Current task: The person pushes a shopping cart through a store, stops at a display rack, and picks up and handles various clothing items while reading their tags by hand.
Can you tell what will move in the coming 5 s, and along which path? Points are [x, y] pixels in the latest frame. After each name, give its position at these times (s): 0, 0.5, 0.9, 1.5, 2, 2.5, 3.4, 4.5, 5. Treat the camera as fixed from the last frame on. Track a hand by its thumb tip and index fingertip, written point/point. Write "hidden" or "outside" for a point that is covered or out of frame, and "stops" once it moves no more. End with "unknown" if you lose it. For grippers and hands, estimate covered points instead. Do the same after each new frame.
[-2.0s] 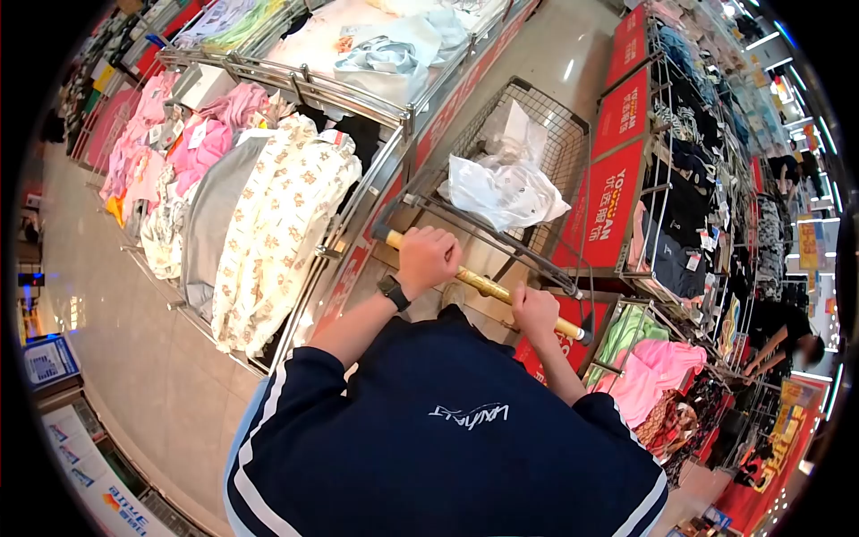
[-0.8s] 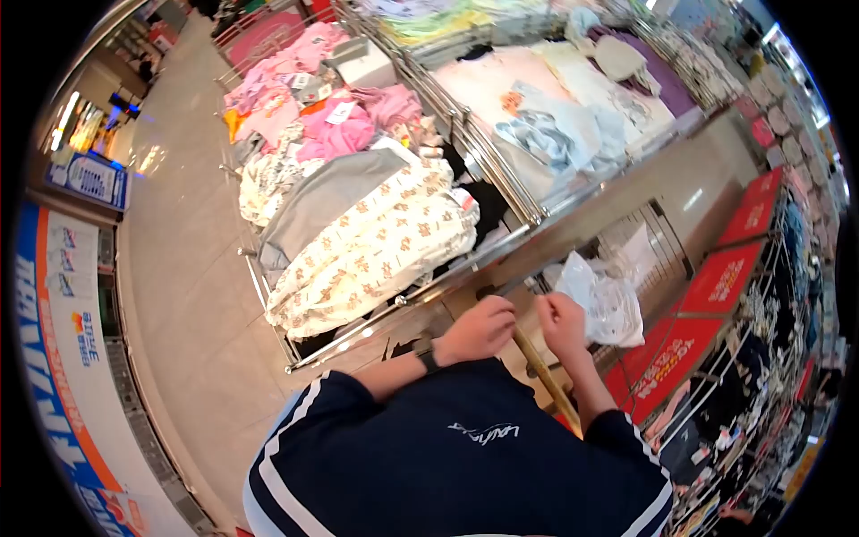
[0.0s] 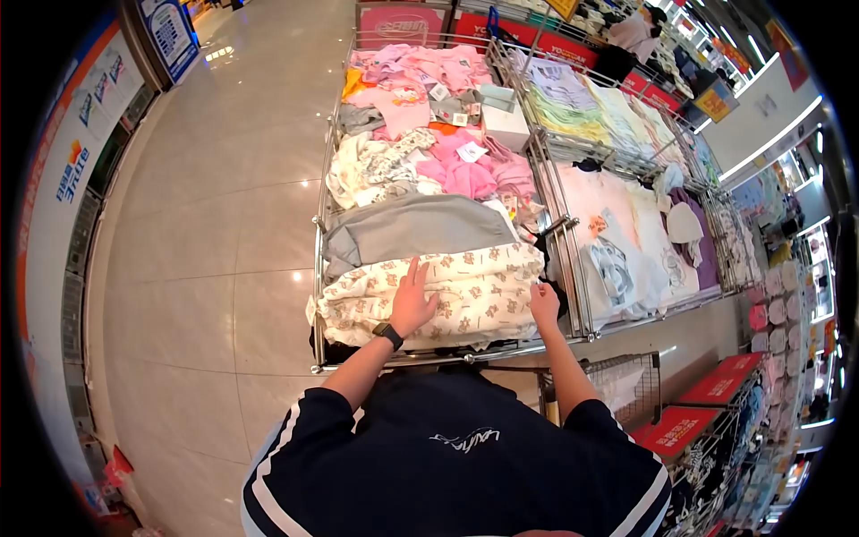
cream pants with brown bear print: [436, 295] [440, 309] [454, 243] [427, 271] [404, 276] [393, 286] [435, 288] [421, 301] [414, 290]
left hand: [437, 293]/[425, 264] [463, 344]/[454, 342] [461, 258]/[459, 231] [377, 197]/[422, 194] [360, 249]/[374, 230] [306, 242]/[321, 236] [383, 302]/[391, 288] [393, 301]/[416, 275] [372, 274]/[392, 236]
right hand: [531, 285]/[533, 290] [519, 259]/[513, 256] [531, 231]/[494, 215] [480, 260]/[457, 242] [438, 232]/[422, 216] [457, 257]/[441, 246] [491, 222]/[475, 215] [467, 276]/[423, 282] [427, 307]/[423, 290]

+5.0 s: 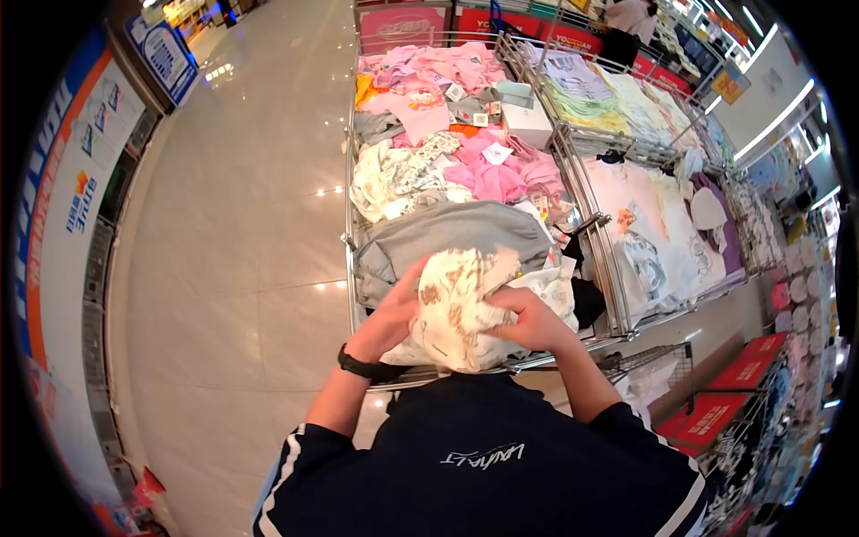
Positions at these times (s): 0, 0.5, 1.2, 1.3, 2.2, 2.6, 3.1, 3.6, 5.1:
cream pants with brown bear print: [460, 309] [517, 297] [555, 302] [555, 300] [551, 310] [551, 290] [529, 293] [550, 287] [589, 211]
white pants with small faint print: [548, 293] [548, 293] [548, 293] [548, 293] [548, 293] [548, 293] [548, 293] [548, 293] [503, 315]
left hand: [426, 307]/[439, 259] [502, 303]/[499, 249] [496, 285]/[474, 236] [474, 289]/[463, 265] [571, 305]/[558, 300] [575, 326]/[566, 320] [488, 243]/[483, 237] [594, 261]/[589, 200] [476, 352]/[465, 322]
right hand: [484, 333]/[479, 316] [559, 318]/[552, 302] [603, 293]/[599, 292] [600, 296]/[594, 295] [557, 324]/[559, 280] [572, 300]/[571, 281] [566, 299]/[565, 267] [570, 269]/[559, 231] [567, 292]/[570, 281]

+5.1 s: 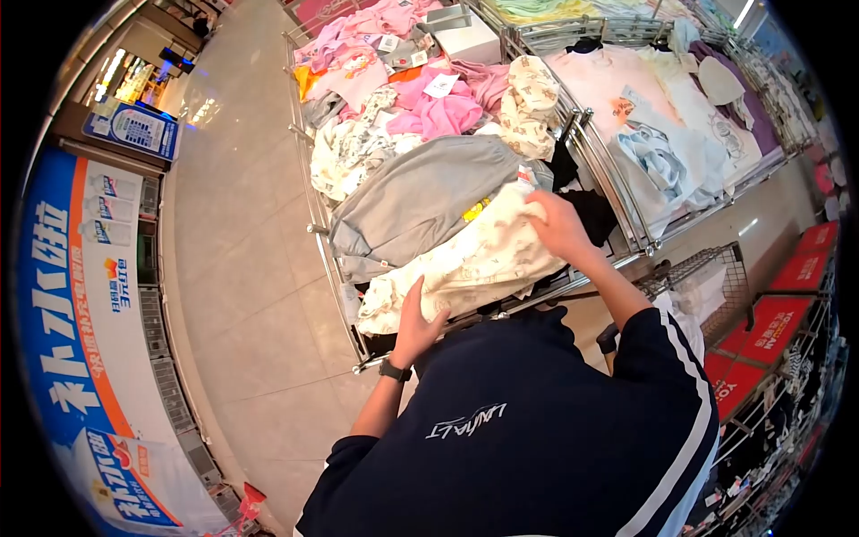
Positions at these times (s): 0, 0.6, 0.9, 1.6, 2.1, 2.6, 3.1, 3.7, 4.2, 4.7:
white pants with small faint print: [463, 262] [432, 238] [420, 266] [466, 261] [424, 262] [459, 249] [450, 277] [455, 272] [432, 281] [448, 294]
left hand: [445, 309]/[425, 280] [387, 225]/[388, 200] [371, 281]/[368, 230] [387, 245]/[393, 234] [316, 231]/[321, 198] [397, 252]/[412, 250] [394, 250]/[437, 238] [425, 259]/[428, 248] [353, 240]/[366, 233] [423, 286]/[452, 242]
right hand: [528, 218]/[528, 204] [451, 285]/[431, 232] [455, 277]/[428, 247] [512, 172]/[491, 186] [471, 241]/[449, 227] [482, 199]/[467, 202] [472, 314]/[453, 296] [458, 284]/[462, 279] [470, 337]/[477, 324] [480, 275]/[469, 282]

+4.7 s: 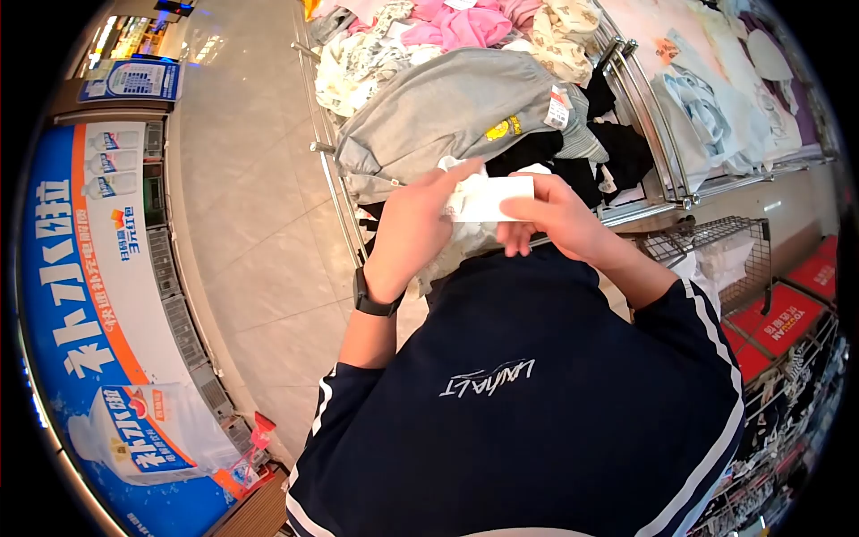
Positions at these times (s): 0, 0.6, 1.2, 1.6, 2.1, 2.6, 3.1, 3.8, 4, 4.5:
white pants with small faint print: [467, 222] [477, 169] [486, 185] [459, 201] [551, 139] [494, 163] [545, 14] stops
left hand: [436, 211]/[474, 159] [449, 178]/[426, 149] [480, 216]/[469, 174] [453, 201]/[447, 170] [510, 214]/[514, 189] [490, 169]/[478, 127] [463, 243]/[457, 219] [461, 235]/[453, 218] [452, 240]/[446, 224] [405, 248]/[400, 236]
right hand: [508, 203]/[493, 209] [464, 242]/[471, 249] [478, 232]/[480, 236] [487, 232]/[482, 207] [598, 103]/[560, 62] [498, 182]/[485, 142] [558, 102]/[566, 86] [526, 159]/[532, 135] [536, 133]/[543, 120] [539, 134]/[537, 113]

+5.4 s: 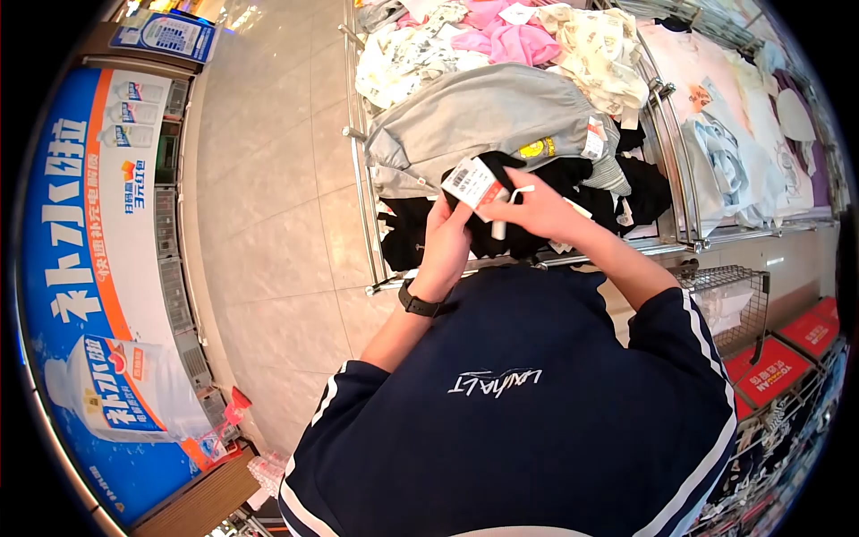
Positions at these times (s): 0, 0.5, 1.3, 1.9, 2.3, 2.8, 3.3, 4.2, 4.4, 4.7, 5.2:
black leggings with price tag: [490, 204] [511, 213] [593, 252] [595, 241] [577, 221] [566, 214] [610, 185] [545, 166] [542, 190] [568, 146] [561, 182]
left hand: [469, 196]/[474, 178] [451, 197]/[462, 177] [517, 257]/[527, 195] [490, 203]/[488, 191] [549, 250]/[499, 136] [458, 157]/[454, 145] [545, 221]/[558, 179] [433, 157]/[427, 137] [467, 160]/[459, 126] [524, 260]/[552, 211] [431, 211]/[436, 217]
right hand: [484, 209]/[481, 191] [543, 165]/[535, 170] [513, 224]/[511, 227] [549, 211]/[545, 194] [543, 181]/[539, 164] [583, 175]/[585, 158] [513, 200]/[520, 133] [548, 119]/[519, 125] [517, 177]/[496, 165] [587, 75]/[560, 57] [641, 101]/[637, 95]

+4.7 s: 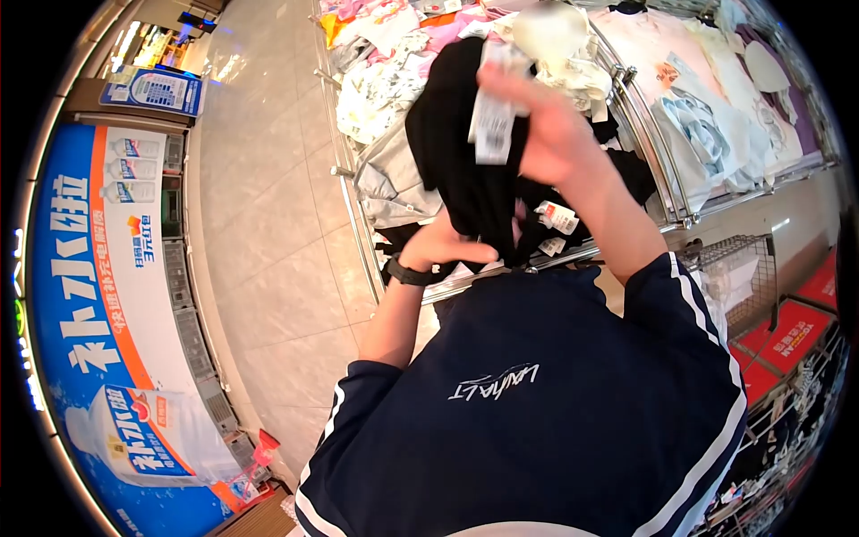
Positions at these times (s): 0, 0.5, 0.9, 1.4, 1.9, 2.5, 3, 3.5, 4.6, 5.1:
black leggings with price tag: [463, 148] [506, 182] [516, 185] [514, 182] [490, 193] [480, 212] [474, 209] [468, 207] [446, 201] [441, 207]
left hand: [496, 263]/[517, 212] [418, 233]/[424, 238] [440, 234]/[445, 228] [438, 235]/[442, 229] [474, 227]/[477, 188] [460, 197]/[470, 191] [488, 223]/[483, 199] [476, 215]/[470, 191] [472, 210]/[467, 210] [477, 215]/[459, 220]
right hand: [498, 80]/[474, 71] [592, 90]/[587, 86] [604, 93]/[580, 81] [596, 92]/[577, 83] [535, 157]/[507, 161] [508, 197]/[498, 188] [512, 176]/[494, 179] [511, 183]/[493, 185] [499, 204]/[503, 193] [494, 216]/[487, 194]

